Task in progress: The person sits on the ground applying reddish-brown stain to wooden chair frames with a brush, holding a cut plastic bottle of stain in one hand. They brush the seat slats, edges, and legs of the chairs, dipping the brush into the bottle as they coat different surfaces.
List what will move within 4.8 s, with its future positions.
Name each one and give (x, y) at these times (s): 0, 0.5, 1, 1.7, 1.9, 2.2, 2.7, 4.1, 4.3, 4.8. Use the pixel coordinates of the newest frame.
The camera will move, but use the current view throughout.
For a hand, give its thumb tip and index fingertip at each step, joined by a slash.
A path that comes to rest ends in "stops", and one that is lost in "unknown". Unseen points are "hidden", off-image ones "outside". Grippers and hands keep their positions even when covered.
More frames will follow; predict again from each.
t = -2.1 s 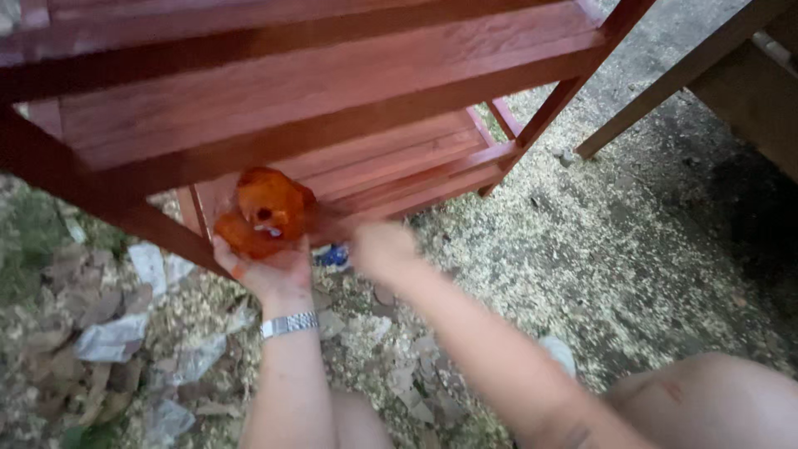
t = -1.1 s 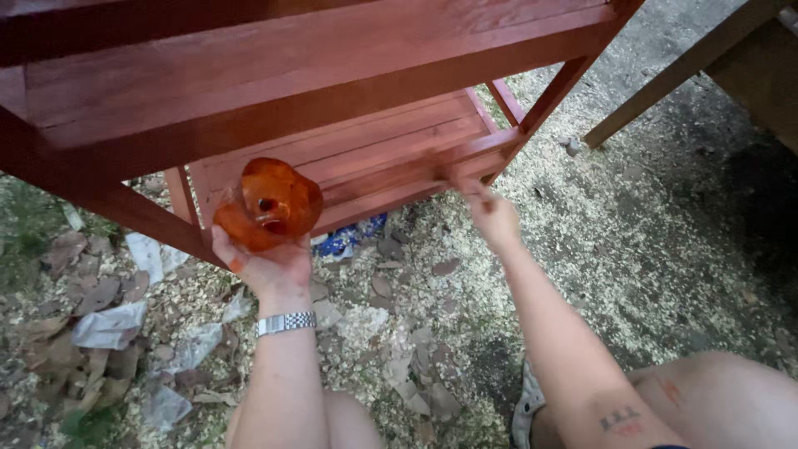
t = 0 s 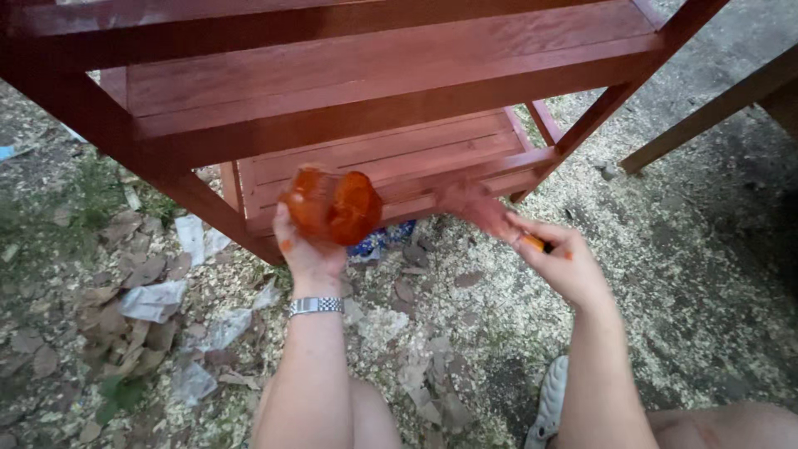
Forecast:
cut plastic bottle of stain: (332, 207) (363, 208) (349, 198) (292, 196) (290, 195) (309, 194) (346, 188) (320, 229) (302, 225) (297, 239)
paintbrush with orange handle: (489, 215) (388, 216) (408, 201) (366, 214) (407, 207) (501, 184) (567, 170) (457, 190) (389, 210) (454, 200)
left hand: (278, 207)/(299, 177) (320, 199)/(335, 179) (305, 203)/(328, 177) (244, 220)/(264, 189) (243, 222)/(262, 191) (261, 214)/(280, 181) (300, 207)/(314, 176) (276, 250)/(291, 212) (255, 257)/(268, 216) (246, 270)/(259, 230)
right hand: (511, 241)/(506, 215) (408, 237)/(394, 222) (439, 227)/(428, 198) (394, 242)/(385, 228) (434, 237)/(427, 223) (496, 217)/(496, 212) (566, 189)/(555, 180) (445, 201)/(450, 200) (391, 213)/(392, 212) (449, 210)/(446, 216)

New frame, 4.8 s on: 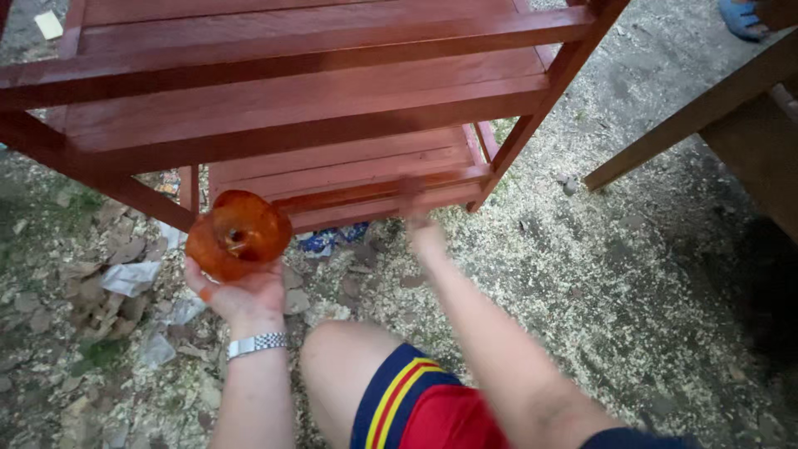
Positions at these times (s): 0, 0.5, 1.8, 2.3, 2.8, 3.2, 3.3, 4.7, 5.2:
cut plastic bottle of stain: (239, 236) (263, 224) (299, 220) (303, 225) (288, 229) (217, 266) (203, 272) (176, 271) (177, 274)
paintbrush with orange handle: (414, 206) (428, 192) (453, 208) (484, 201) (435, 214) (425, 196) (378, 204) (260, 207) (280, 205)
left hand: (184, 261)/(209, 225) (214, 244)/(239, 209) (253, 237)/(274, 210) (260, 242)/(281, 213) (244, 246)/(268, 217) (174, 292)/(190, 257) (161, 304)/(175, 268) (136, 310)/(145, 271) (137, 313)/(151, 273)
right hand: (408, 215)/(406, 221) (433, 208)/(430, 194) (471, 231)/(461, 211) (477, 209)/(470, 215) (445, 226)/(445, 221) (424, 230)/(432, 216) (374, 252)/(386, 242) (292, 207)/(274, 202) (307, 210)/(289, 204)

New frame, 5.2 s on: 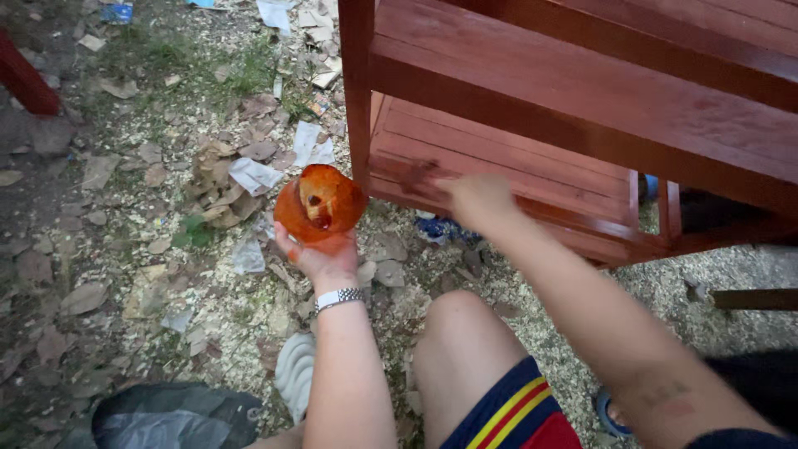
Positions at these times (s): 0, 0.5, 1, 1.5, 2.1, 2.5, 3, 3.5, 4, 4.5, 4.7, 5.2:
cut plastic bottle of stain: (319, 205) (311, 216) (307, 229) (311, 230) (343, 219) (345, 214) (343, 213) (339, 206) (348, 204) (313, 213) (309, 214) (304, 211)
paintbrush with orange handle: (430, 183) (398, 184) (453, 214) (387, 193) (424, 210) (515, 235) (435, 193) (481, 203) (519, 226) (366, 192) (376, 200) (381, 123)
left hand: (275, 225)/(294, 191) (267, 240)/(282, 207) (262, 253)/(279, 218) (266, 250)/(281, 215) (299, 234)/(317, 203) (302, 230)/(321, 199) (299, 229)/(318, 196) (296, 225)/(315, 193) (304, 222)/(321, 191) (270, 236)/(285, 199) (266, 238)/(280, 205) (260, 239)/(275, 203)
right hand: (456, 201)/(437, 186) (409, 214)/(407, 203) (456, 232)/(469, 214) (395, 213)/(400, 190) (430, 240)/(438, 216) (515, 255)/(525, 243) (463, 214)/(451, 190) (492, 236)/(493, 215) (539, 251)/(532, 228) (384, 209)/(381, 201) (394, 220)/(385, 196) (403, 174)/(404, 130)

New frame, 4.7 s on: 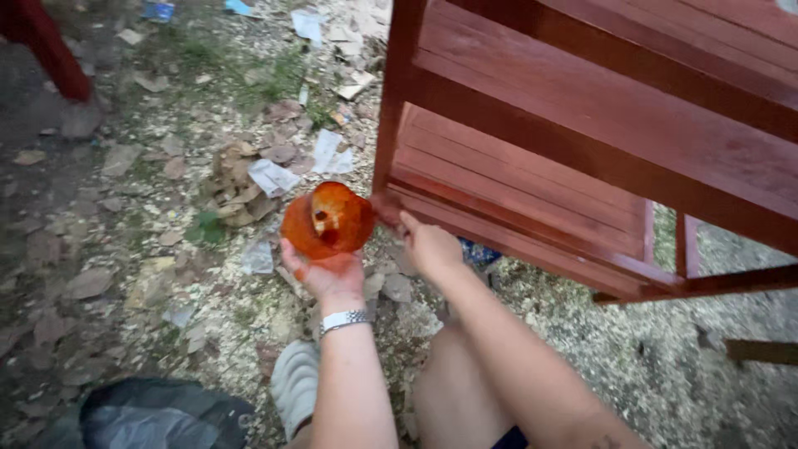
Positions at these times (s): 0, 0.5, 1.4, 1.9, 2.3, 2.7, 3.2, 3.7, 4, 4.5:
cut plastic bottle of stain: (327, 222) (322, 218) (320, 212) (320, 205) (324, 203) (322, 203) (314, 215) (326, 212) (342, 205) (334, 218)
paintbrush with orange handle: (391, 215) (408, 139) (398, 164) (406, 142) (441, 96) (432, 152) (421, 148) (419, 162) (420, 161) (400, 188)
left hand: (282, 242)/(298, 210) (276, 242)/(294, 208) (274, 237)/(291, 200) (273, 227)/(289, 191) (278, 227)/(296, 192) (277, 227)/(295, 190) (267, 239)/(285, 203) (280, 230)/(298, 197) (299, 224)/(315, 190) (290, 236)/(309, 203)
right hand: (408, 236)/(401, 212) (425, 191)/(430, 148) (402, 184)/(409, 162) (401, 176)/(405, 146) (438, 144)/(454, 104) (437, 192)/(447, 160) (435, 182)/(439, 137) (430, 198)/(425, 160) (433, 197)/(426, 161) (420, 222)/(415, 188)

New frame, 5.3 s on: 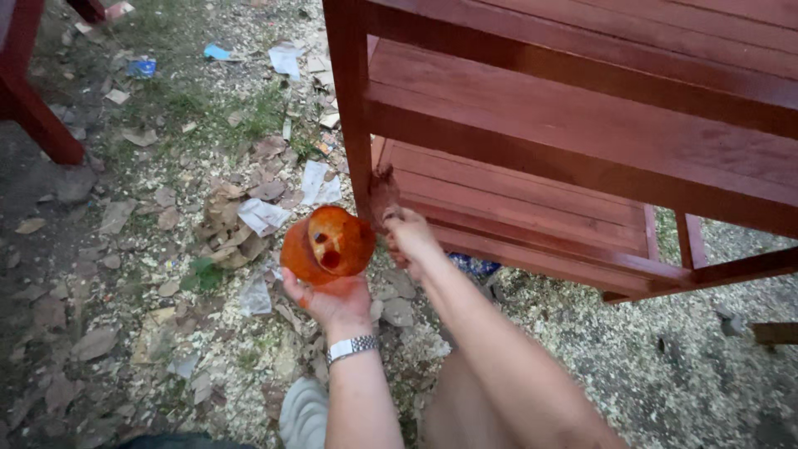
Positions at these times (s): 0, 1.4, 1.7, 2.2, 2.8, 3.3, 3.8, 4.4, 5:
cut plastic bottle of stain: (328, 246) (297, 279) (291, 283) (310, 281) (309, 280) (330, 277) (322, 276) (333, 273) (334, 271)
paintbrush with orange handle: (387, 203) (378, 237) (386, 235) (375, 221) (402, 248) (407, 239) (395, 229) (401, 240) (397, 229)
left hand: (283, 270)/(302, 234) (250, 308)/(266, 270) (244, 314)/(262, 273) (262, 308)/(279, 271) (263, 305)/(279, 268) (283, 294)/(304, 260) (277, 296)/(297, 265) (288, 291)/(309, 258) (289, 288)/(310, 255)
right hand: (398, 218)/(397, 218) (388, 259)/(386, 232) (393, 257)/(396, 224) (384, 250)/(387, 220) (411, 272)/(412, 241) (421, 262)/(407, 228) (421, 260)/(405, 225) (427, 260)/(402, 236) (413, 254)/(402, 227)

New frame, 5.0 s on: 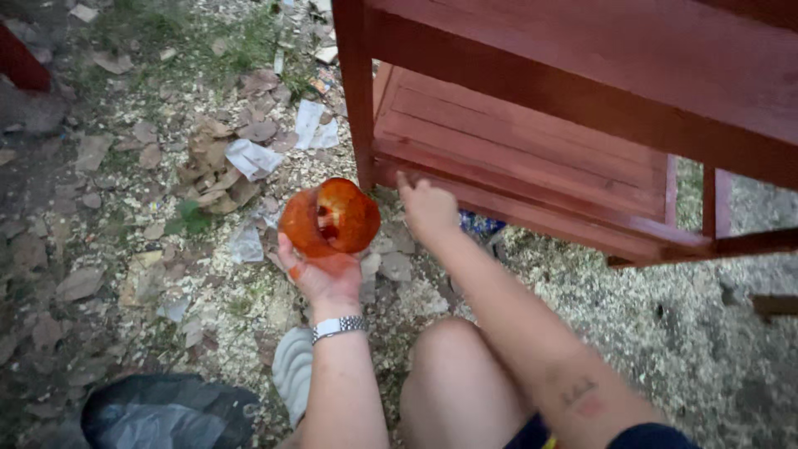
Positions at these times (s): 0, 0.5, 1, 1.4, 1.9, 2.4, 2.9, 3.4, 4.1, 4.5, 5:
cut plastic bottle of stain: (329, 220) (340, 222) (380, 226) (374, 221) (338, 232) (330, 233) (329, 238) (323, 236) (338, 231) (373, 222) (388, 223)
paintbrush with orange handle: (399, 178) (461, 246) (407, 241) (412, 234) (428, 212) (421, 205) (437, 203) (394, 197) (426, 203) (508, 252) (466, 269)
left hand: (280, 234)/(304, 200) (289, 231)/(313, 197) (341, 223)/(364, 196) (330, 219)/(351, 195) (294, 248)/(316, 226) (283, 252)/(306, 224) (283, 255)/(307, 226) (277, 255)/(300, 225) (285, 239)/(316, 203) (322, 226)/(348, 190) (342, 228)/(357, 179)
right hand: (415, 206)/(404, 176) (503, 283)/(485, 243) (437, 275)/(416, 255) (447, 262)/(427, 235) (438, 231)/(434, 206) (437, 228)/(431, 217) (435, 206)/(443, 178) (400, 189)/(403, 181) (424, 202)/(431, 182) (522, 285)/(525, 250) (516, 325)/(478, 281)

